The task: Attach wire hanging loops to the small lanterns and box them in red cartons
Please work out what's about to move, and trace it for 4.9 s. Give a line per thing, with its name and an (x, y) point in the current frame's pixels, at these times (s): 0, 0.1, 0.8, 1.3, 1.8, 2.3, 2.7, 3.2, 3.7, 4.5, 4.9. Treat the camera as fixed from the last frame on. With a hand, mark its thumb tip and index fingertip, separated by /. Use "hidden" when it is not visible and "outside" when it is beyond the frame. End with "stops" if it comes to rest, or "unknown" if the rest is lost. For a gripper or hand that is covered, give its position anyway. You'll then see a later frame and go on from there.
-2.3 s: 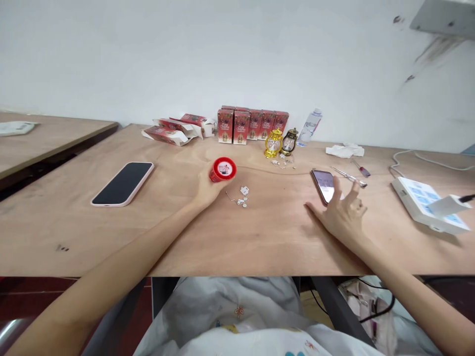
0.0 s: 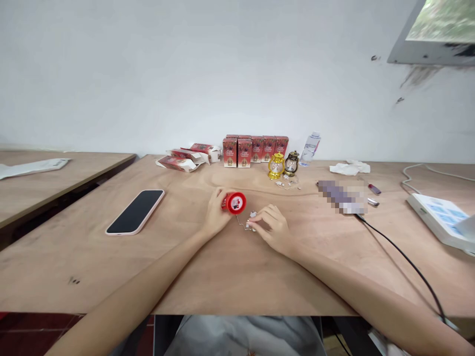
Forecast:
small red lantern: (235, 203) (238, 207) (245, 217) (246, 219) (241, 212) (237, 210) (244, 218) (246, 218) (240, 211) (247, 221) (241, 210)
silver button battery: (248, 222) (250, 217) (250, 217) (249, 217) (242, 211) (236, 209) hidden hidden hidden hidden hidden
silver button battery: hidden hidden hidden hidden (254, 229) (252, 229) (248, 220) (248, 217) (239, 209) hidden hidden
silver button battery: hidden hidden hidden hidden hidden hidden hidden hidden (253, 225) (249, 220) (242, 209)
left hand: (237, 206)/(238, 196) (239, 207)/(242, 198) (250, 227)/(246, 204) (249, 225)/(245, 208) (247, 220)/(242, 204) (242, 217)/(240, 203) (250, 224)/(248, 208) (249, 222)/(247, 208) (243, 217)/(240, 204) (250, 225)/(250, 213) (248, 217)/(242, 203)
right hand: (249, 221)/(251, 225) (252, 218)/(252, 222) (257, 218)/(249, 220) (261, 217)/(249, 219) (258, 220)/(252, 216) (253, 229)/(251, 232) (255, 223)/(250, 224) (259, 215)/(258, 215) (252, 225)/(253, 226) (254, 220)/(251, 222) (255, 218)/(247, 205)

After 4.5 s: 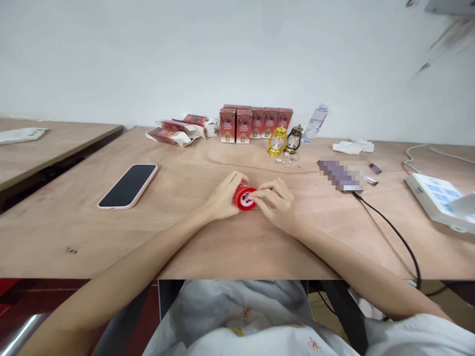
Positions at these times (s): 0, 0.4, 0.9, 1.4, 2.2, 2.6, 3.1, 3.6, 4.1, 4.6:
small red lantern: (244, 197) (238, 186) (237, 185) (237, 185) (245, 193) (243, 192) (245, 192) (245, 192) (240, 188) (246, 193)
white battery cover: hidden hidden (259, 193) (262, 188) (249, 193) (248, 192) (249, 192) (249, 192) (244, 188) (249, 194)
silver button battery: (247, 196) (240, 185) (238, 184) (238, 184) hidden hidden hidden hidden hidden hidden
left hand: (247, 201)/(248, 189) (245, 193)/(239, 179) (240, 192)/(236, 178) (242, 192)/(236, 179) (246, 196)/(245, 185) (245, 197)/(245, 184) (244, 198)/(245, 185) (246, 198)/(245, 185) (243, 194)/(240, 181) (244, 198)/(246, 185)
right hand: (252, 196)/(248, 198) (253, 194)/(245, 181) (258, 196)/(254, 194) (265, 189)/(256, 186) (256, 205)/(248, 206) (258, 202)/(246, 203) (252, 204)/(246, 206) (252, 204)/(244, 206) (252, 206)/(239, 197) (244, 209)/(244, 197)

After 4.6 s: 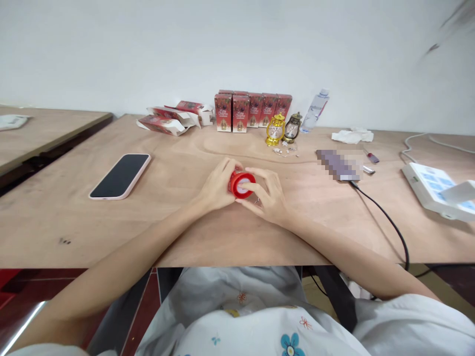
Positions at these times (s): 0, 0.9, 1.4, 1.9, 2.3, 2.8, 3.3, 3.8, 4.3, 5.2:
small red lantern: (241, 183) (241, 182) (240, 182) (233, 173) (234, 175) stops
white battery cover: (244, 184) (244, 182) (243, 182) (236, 173) (237, 175) stops
left hand: (240, 188)/(242, 174) (239, 188)/(240, 175) (245, 189)/(241, 176) (236, 180)/(231, 166) stops
right hand: (239, 198)/(239, 187) (242, 198)/(238, 187) (241, 199)/(239, 188) (249, 184)/(247, 183) (241, 192)/(242, 190) (241, 190)/(246, 192) (245, 192)/(245, 193) (245, 192)/(245, 192) stops

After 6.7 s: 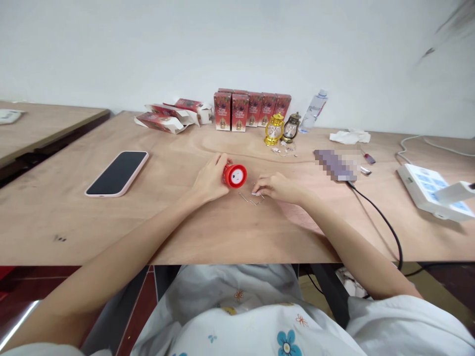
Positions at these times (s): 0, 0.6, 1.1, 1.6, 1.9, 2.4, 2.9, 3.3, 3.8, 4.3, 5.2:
small red lantern: (235, 175) (233, 167) (234, 173) (231, 175) (231, 181) (225, 186) (224, 185) (224, 184) (223, 184) (223, 192) (223, 192)
white battery cover: (238, 176) (237, 166) (239, 172) (240, 174) hidden hidden hidden hidden hidden hidden hidden
small white plastic tab: (255, 194) (254, 194) (251, 194) (251, 192) (251, 192) (251, 191) (253, 192) (250, 192) (249, 184) stops
left hand: (230, 183)/(233, 168) (236, 179)/(231, 162) (231, 181)/(231, 164) (237, 186)/(228, 157) (244, 187)/(235, 160) (246, 190)/(243, 172) (245, 189)/(243, 179) (246, 187)/(243, 181) (249, 188)/(242, 185) (248, 173)/(243, 179) (255, 177)/(247, 180)
right hand: (257, 192)/(253, 196) (255, 192)/(251, 195) (254, 193)/(254, 195) (251, 195)/(249, 189) (249, 193)/(251, 190) (252, 191)/(252, 190) (254, 192)/(253, 191) (251, 192)/(251, 193) (251, 185)/(252, 186) (246, 183)/(249, 181) (247, 183)/(248, 183)

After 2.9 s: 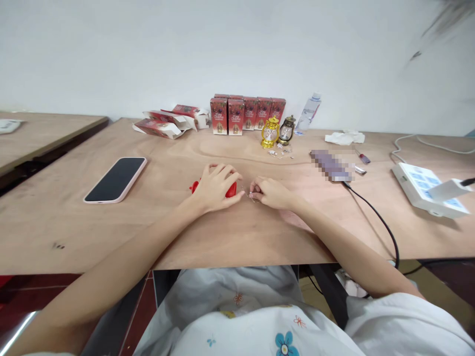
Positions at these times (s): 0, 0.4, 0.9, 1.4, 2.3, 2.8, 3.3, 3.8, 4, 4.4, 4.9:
small white plastic tab: (251, 195) (248, 195) (246, 187) (243, 183) (246, 186) (244, 183) (245, 188) (245, 192) (245, 192) (245, 189) (241, 186)
left hand: (242, 192)/(240, 182) (243, 190)/(240, 184) (246, 191)/(239, 188) (244, 176)/(240, 183) (250, 180)/(243, 183) (249, 183)/(242, 184) (253, 195)/(240, 190) (252, 195)/(242, 197) (249, 187)/(241, 190) (240, 178)/(239, 179) (232, 199)/(234, 181)
right hand: (251, 195)/(251, 194) (248, 195)/(249, 195) (248, 188)/(249, 189) (242, 186)/(245, 184) (243, 186)/(244, 186) (244, 185)/(244, 185) (245, 185)/(246, 188) (245, 187)/(247, 194) (244, 190)/(245, 198) (245, 185)/(247, 188) (244, 184)/(244, 186)

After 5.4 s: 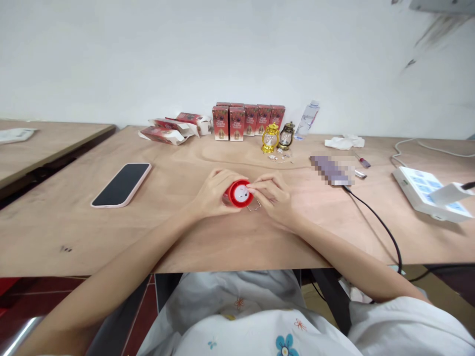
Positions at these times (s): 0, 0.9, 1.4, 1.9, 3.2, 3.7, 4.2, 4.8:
small red lantern: (237, 194) (237, 193) (237, 194) (235, 194) (204, 172) (211, 172) (219, 177) (223, 178)
wire hanging loop: (252, 206) (252, 206) (252, 206) (252, 206) (241, 199) (243, 193) (241, 187) (240, 189)
small white plastic tab: (247, 188) (245, 198) (244, 198) (242, 199) hidden hidden hidden hidden
left hand: (244, 204)/(247, 183) (244, 201)/(245, 181) (246, 200)/(244, 181) (245, 199)/(246, 182) (206, 153)/(200, 163) (214, 162)/(210, 163) (222, 162)/(219, 170) (223, 162)/(222, 171)
right hand: (251, 188)/(247, 189) (247, 199)/(243, 200) (246, 197)/(244, 200) (243, 199)/(244, 201) (243, 204)/(244, 204) (245, 197)/(246, 201) (250, 181)/(253, 185) (250, 183)/(252, 186)

